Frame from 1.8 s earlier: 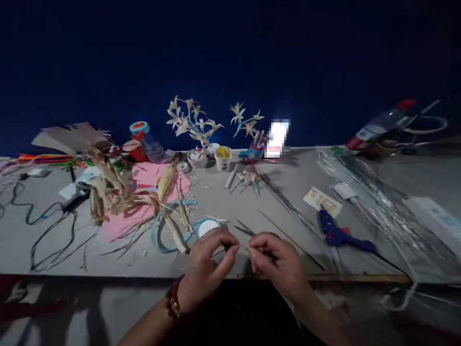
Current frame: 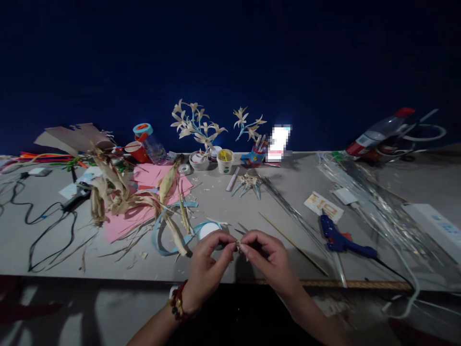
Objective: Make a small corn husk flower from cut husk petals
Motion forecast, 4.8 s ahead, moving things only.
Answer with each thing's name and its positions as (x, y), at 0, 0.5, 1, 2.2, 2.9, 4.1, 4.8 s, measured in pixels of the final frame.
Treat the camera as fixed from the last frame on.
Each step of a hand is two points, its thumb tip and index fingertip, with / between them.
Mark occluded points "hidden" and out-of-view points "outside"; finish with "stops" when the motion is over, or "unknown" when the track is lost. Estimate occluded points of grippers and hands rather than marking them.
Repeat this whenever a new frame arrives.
left hand: (232, 243)/(235, 246) (226, 241)/(228, 240) (227, 242)/(231, 243) (227, 244)/(232, 241) (228, 238)/(228, 241) (232, 243)/(235, 248) (229, 247)/(235, 246)
right hand: (241, 244)/(242, 251) (235, 247)/(237, 250) (234, 248)/(236, 250) (235, 243)/(233, 245) (240, 244)/(235, 246) (236, 241)/(239, 236) (235, 243)/(238, 247)

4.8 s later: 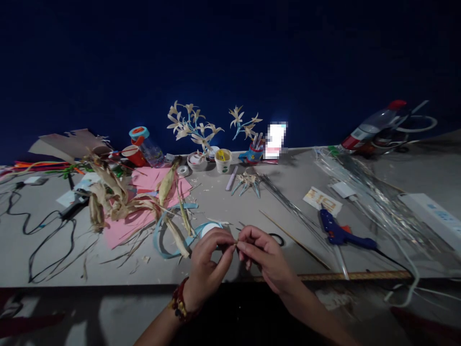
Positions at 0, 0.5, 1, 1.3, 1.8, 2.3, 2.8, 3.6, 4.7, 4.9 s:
thin corn husk strip: (236, 244) (237, 244) (237, 243) (236, 244) (238, 244) (240, 248) stops
left hand: (231, 246)/(237, 245) (234, 244)/(237, 247) (236, 241)/(234, 245) (234, 240)/(234, 241) (235, 245)/(237, 246) (235, 247)/(236, 249) (236, 252)/(241, 253) (241, 256)/(247, 248) (239, 251)/(242, 246) (239, 251)/(241, 244)
right hand: (236, 242)/(240, 246) (239, 243)/(241, 248) (246, 249)/(236, 250) (244, 246)/(238, 245) (245, 243)/(240, 245) (245, 248)/(244, 250) (246, 253)/(249, 254) (244, 253)/(248, 252) (243, 250)/(246, 253) (243, 249)/(247, 252)

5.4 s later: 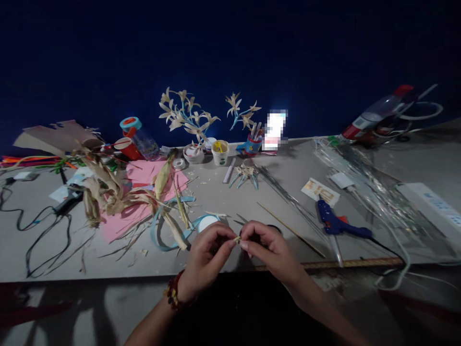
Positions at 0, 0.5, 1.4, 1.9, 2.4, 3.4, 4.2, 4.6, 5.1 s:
left hand: (232, 241)/(235, 240) (233, 237)/(234, 238) (236, 239)/(242, 233) (235, 241)/(241, 237) (239, 243)/(240, 240) (237, 241)/(238, 241) (229, 237)/(234, 238) (229, 239)/(234, 235) (229, 239)/(236, 240)
right hand: (240, 241)/(245, 245) (242, 240)/(244, 247) (242, 237)/(245, 242) (243, 236)/(246, 241) (246, 236)/(249, 243) (249, 237)/(251, 243) (251, 238)/(253, 246) (253, 239)/(254, 247) (256, 240)/(259, 250)

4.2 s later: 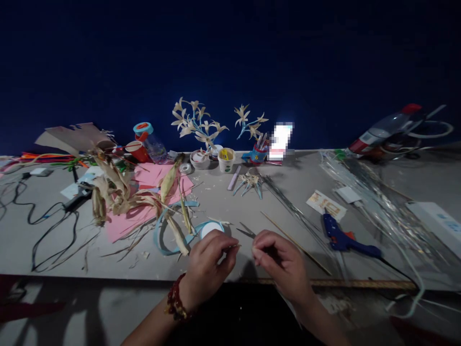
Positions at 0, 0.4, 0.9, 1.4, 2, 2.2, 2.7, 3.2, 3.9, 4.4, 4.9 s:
thin corn husk strip: (245, 249) (246, 247) (249, 249) (261, 254) (268, 260) (267, 260) (264, 259) (257, 255) (245, 259) (247, 268) (244, 256)
left hand: (233, 245)/(238, 246) (232, 247)/(238, 243) (233, 247)/(240, 248) (252, 257)/(254, 251) (253, 259)/(261, 261) (253, 258)/(261, 262) (253, 260)/(257, 257) (247, 254)/(249, 259) (239, 253)/(243, 259) (242, 262)/(248, 266) (240, 252)/(244, 256)
right hand: (255, 247)/(257, 256) (257, 248)/(258, 256) (260, 250)/(263, 260) (273, 253)/(273, 261) (281, 258)/(283, 269) (280, 259)/(282, 268) (278, 254)/(278, 262) (266, 253)/(266, 258) (249, 259)/(248, 263) (251, 265)/(251, 272) (249, 255)/(249, 259)

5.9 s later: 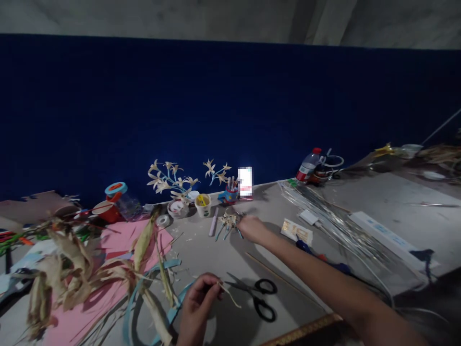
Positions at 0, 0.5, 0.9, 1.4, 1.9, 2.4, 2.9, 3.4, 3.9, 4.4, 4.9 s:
thin corn husk strip: (229, 293) (227, 289) (227, 291) (228, 294) (226, 300) (229, 303) (226, 303) (227, 302) (223, 301) (222, 295) (224, 314)
thin metal wire: hidden hidden hidden hidden hidden hidden hidden hidden (249, 243) (228, 302) (227, 309)
left hand: (219, 283)/(219, 286) (215, 281)/(216, 283) (214, 282)/(216, 283) (215, 284)/(216, 287) (213, 289)/(214, 290) (215, 292)/(215, 293) (213, 292)/(213, 295) (212, 291)/(214, 293) (209, 291)/(211, 293) (210, 287)/(212, 291) (215, 297)/(218, 297)
right hand: (237, 232)/(236, 224) (244, 235)/(242, 229) (243, 239)/(242, 232) (252, 242)/(250, 235) (239, 240)/(237, 231) (249, 247)/(247, 238) (243, 246)/(241, 238) (245, 246)/(242, 238) (249, 243)/(250, 247) (234, 302)/(231, 310) (232, 312)/(231, 320)

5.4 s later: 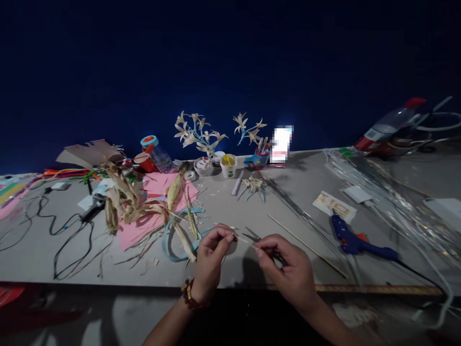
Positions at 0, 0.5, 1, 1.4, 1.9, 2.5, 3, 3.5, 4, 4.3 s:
thin metal wire: (253, 247) (247, 249) (243, 245) (243, 245) (241, 244) (243, 244) (243, 245) (244, 247) hidden hidden
left hand: (231, 234)/(232, 241) (232, 238)/(238, 238) (235, 237)/(237, 240) (235, 237)/(235, 240) (233, 237)/(235, 239) (234, 237)/(236, 237) (235, 240)/(241, 239) stops
right hand: (259, 248)/(256, 252) (254, 254)/(249, 254) (249, 250)/(244, 251) (248, 250)/(244, 252) (247, 249)/(243, 252) (248, 249)/(243, 252) (250, 250)/(246, 254) (249, 250)/(247, 259) (248, 250)/(245, 256) (248, 247)/(244, 253)

